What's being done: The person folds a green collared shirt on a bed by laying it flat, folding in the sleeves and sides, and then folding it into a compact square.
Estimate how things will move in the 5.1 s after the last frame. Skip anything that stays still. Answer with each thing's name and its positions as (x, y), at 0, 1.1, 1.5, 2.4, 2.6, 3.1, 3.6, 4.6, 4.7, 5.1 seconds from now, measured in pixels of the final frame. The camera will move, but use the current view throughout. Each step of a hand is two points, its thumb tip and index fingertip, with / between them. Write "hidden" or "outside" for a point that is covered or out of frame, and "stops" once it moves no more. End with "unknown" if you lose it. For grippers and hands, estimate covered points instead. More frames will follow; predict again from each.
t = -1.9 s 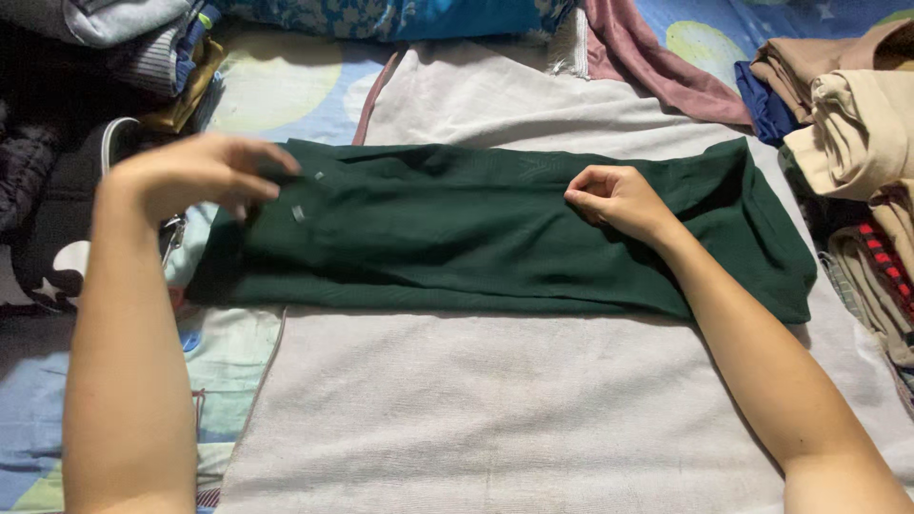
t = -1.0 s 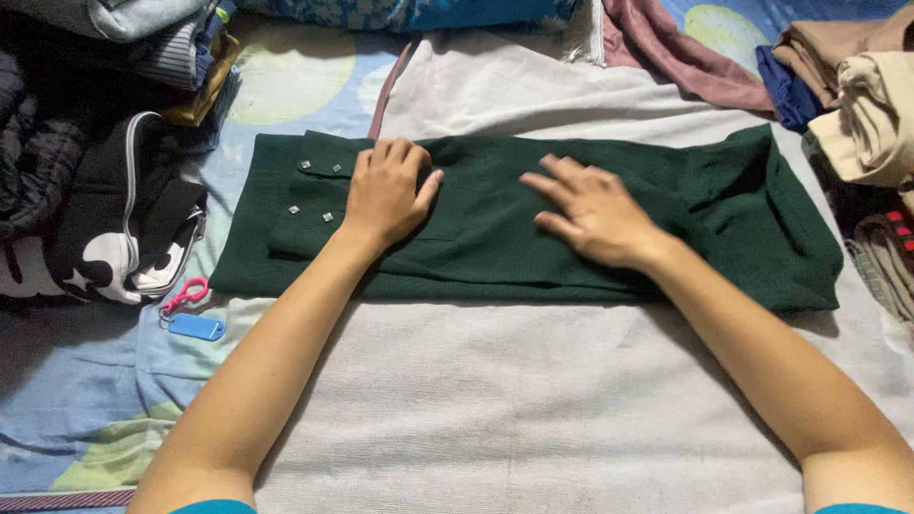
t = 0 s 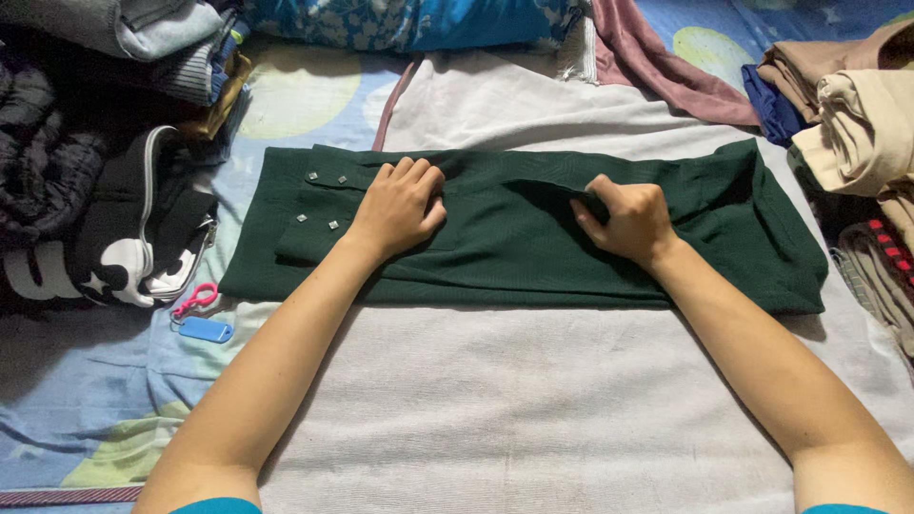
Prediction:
dark green collared shirt: (528, 228) (523, 249) (510, 247) (512, 234) (526, 245) (573, 325) (548, 363) (529, 330) (521, 314) (518, 297)
left hand: (440, 204)/(434, 186) (439, 204)/(474, 173) (447, 215)/(462, 170) (431, 246)/(436, 203) (366, 236)/(367, 199) (298, 359)/(283, 333) (207, 440)/(225, 413) (419, 267)/(442, 223) (408, 261)/(430, 216) (329, 214)/(356, 189)
right hand: (571, 200)/(595, 200) (572, 253)/(599, 246) (578, 284)/(594, 270) (635, 242)/(660, 218) (629, 247)/(630, 213) (703, 358)/(688, 301) (732, 453)/(686, 410) (602, 273)/(578, 228) (607, 263)/(583, 226) (661, 210)/(625, 188)

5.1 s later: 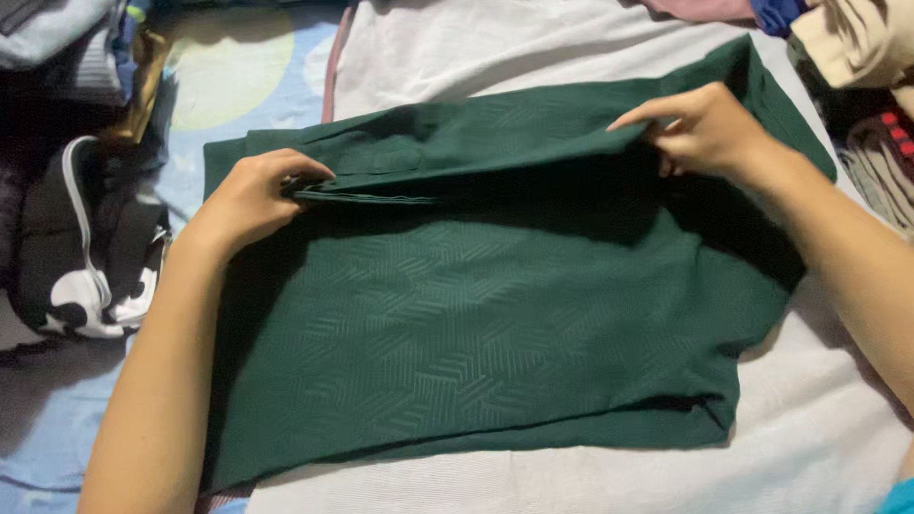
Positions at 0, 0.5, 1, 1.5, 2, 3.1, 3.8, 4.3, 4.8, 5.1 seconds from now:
dark green collared shirt: (500, 264) (503, 228) (498, 218) (475, 229) stops
left hand: (305, 204)/(328, 173) (304, 36)/outside (317, 84)/(288, 51) (380, 86)/(369, 57) (382, 90)/(372, 63) (371, 99)/(364, 72) (365, 94)/(356, 67) (389, 105)/(386, 98) (365, 209)/(365, 171) (332, 286)/(334, 243)
right hand: (652, 145)/(610, 127) (568, 18)/outside (562, 58)/(554, 36) (532, 62)/(514, 53) (452, 149)/(432, 129) (432, 156)/(416, 134) (427, 153)/(411, 134) (445, 153)/(427, 140) (435, 138)/(419, 124) (437, 137)/(421, 125)

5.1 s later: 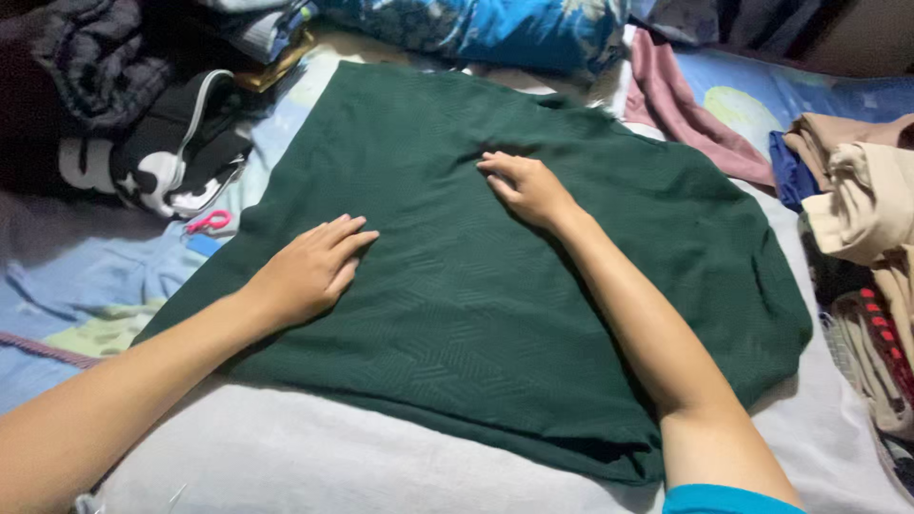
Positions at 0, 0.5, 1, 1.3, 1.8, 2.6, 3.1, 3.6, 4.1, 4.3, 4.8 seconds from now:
dark green collared shirt: (500, 257) (500, 257) (493, 258) (494, 251) (466, 248) (494, 221) (508, 242) (511, 208) (524, 192) (523, 193) (539, 192)
left hand: (356, 267)/(373, 232) (398, 413)/(423, 346) (366, 374)/(421, 352) (402, 365)/(431, 341) (393, 371)/(382, 357) (353, 346)/(358, 333) (258, 333)/(285, 317) (337, 184)/(340, 162) (358, 167)/(358, 159) (358, 156)/(358, 144) (336, 129)/(337, 143)
right hand: (491, 180)/(482, 166) (495, 180)/(484, 164) (498, 175)/(488, 161) (499, 226)/(475, 205) (633, 511)/(575, 400) (693, 320)/(675, 309) (691, 433)/(637, 403) (692, 259)/(680, 257) (628, 213)/(636, 227) (631, 191)/(634, 204) (652, 234)/(671, 219)

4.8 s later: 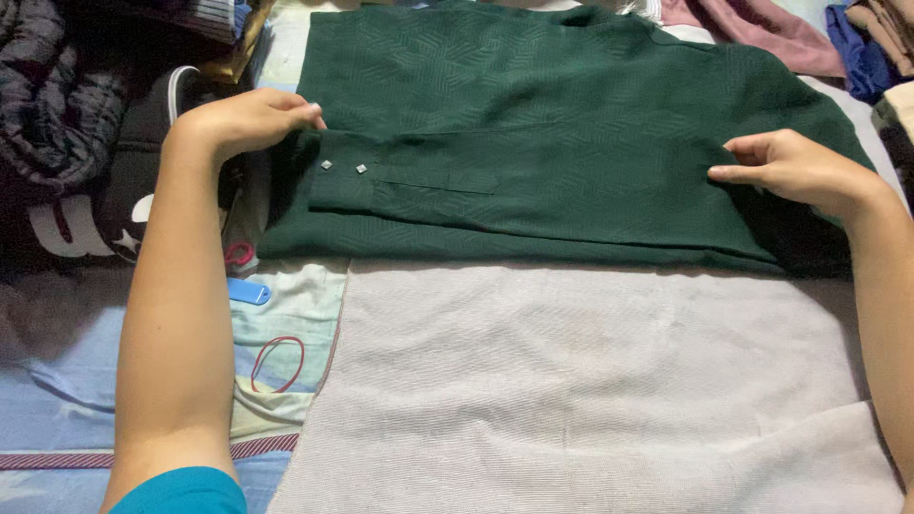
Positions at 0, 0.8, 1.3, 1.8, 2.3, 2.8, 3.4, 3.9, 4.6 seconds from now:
dark green collared shirt: (564, 146) (555, 148) (551, 139) (560, 144) (570, 145) (580, 135) (574, 138) (559, 141) (558, 139)
left hand: (321, 116)/(322, 131) (375, 138)/(369, 94) (461, 160)/(462, 122) (377, 134)/(348, 114) (370, 126)/(358, 110) (543, 178)/(544, 191) (489, 178)/(497, 152) (488, 179)/(493, 144) (494, 182)/(502, 148)
right hand: (709, 177)/(722, 152) (725, 188)/(739, 158) (790, 221)/(788, 211) (611, 178)/(624, 176) (614, 178)/(623, 177) (583, 225)/(571, 209) (901, 6)/outside (750, 233)/(782, 193) (835, 183)/(853, 194)

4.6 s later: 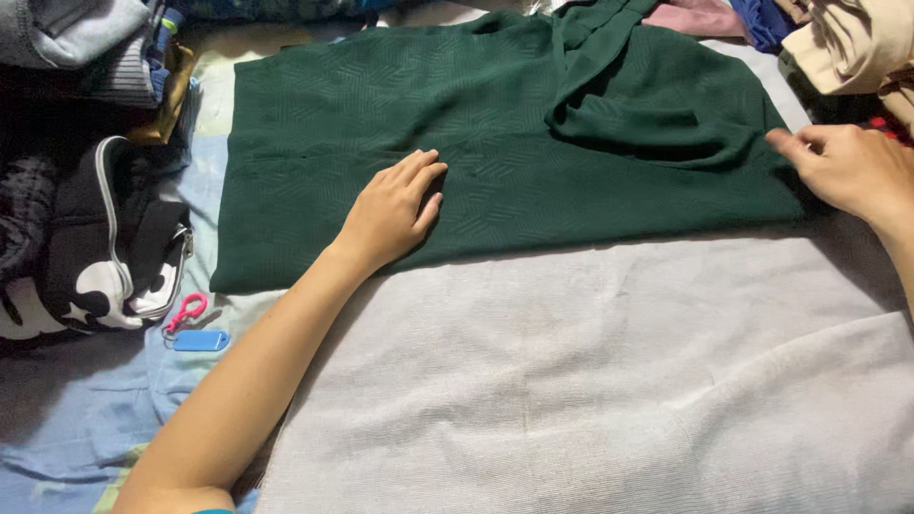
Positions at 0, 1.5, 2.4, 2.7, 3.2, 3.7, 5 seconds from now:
dark green collared shirt: (507, 143) (495, 159) (495, 216) (489, 219) (491, 202) (498, 205) (479, 207)
left hand: (437, 197)/(440, 163) (261, 262)/(291, 220) (271, 293)/(278, 262) (303, 288)/(299, 244) (220, 251)/(205, 226) (202, 248)/(183, 224) (600, 150)/(557, 155)
right hand: (774, 145)/(795, 153) (767, 230)/(694, 186) (648, 291)/(629, 268) (517, 290)/(525, 279) (532, 236)/(528, 208) (550, 208)/(557, 196) (584, 274)/(596, 267)

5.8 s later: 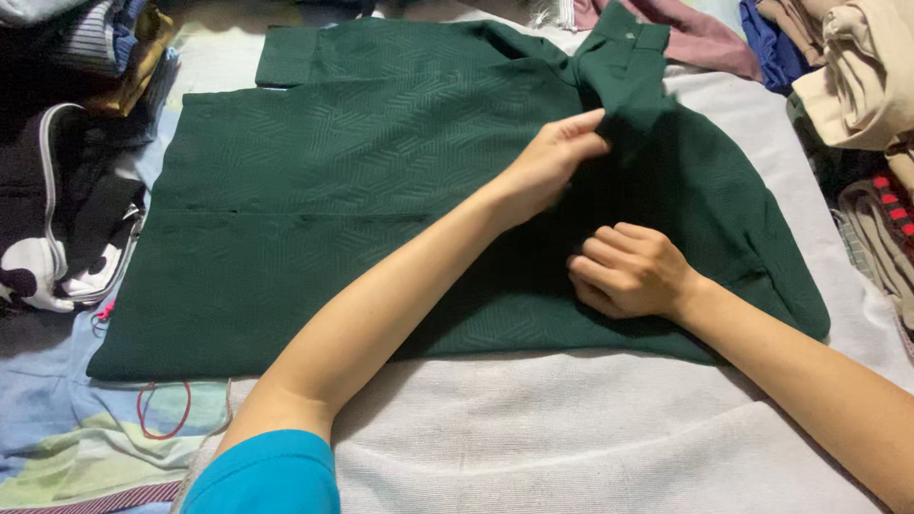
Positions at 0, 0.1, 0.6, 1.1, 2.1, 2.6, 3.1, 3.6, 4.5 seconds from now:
dark green collared shirt: (457, 207) (457, 206) (457, 205) (458, 207) (452, 216) (439, 216) (455, 199) stops
left hand: (619, 147)/(641, 132) (612, 129)/(637, 120) (634, 122)/(653, 113) (565, 107)/(577, 72) (411, 101)/(433, 87) (303, 53)/(346, 59) (218, 111)/(223, 101) (221, 234)/(218, 212) (207, 270)/(228, 228)
right hand: (571, 271)/(590, 270) (573, 265)/(578, 254) (586, 246)/(581, 211) (597, 206)/(585, 188) (582, 198)/(576, 178) (575, 208)/(569, 184) (567, 237)/(550, 222) (647, 268)/(624, 250) (747, 284)/(694, 249)

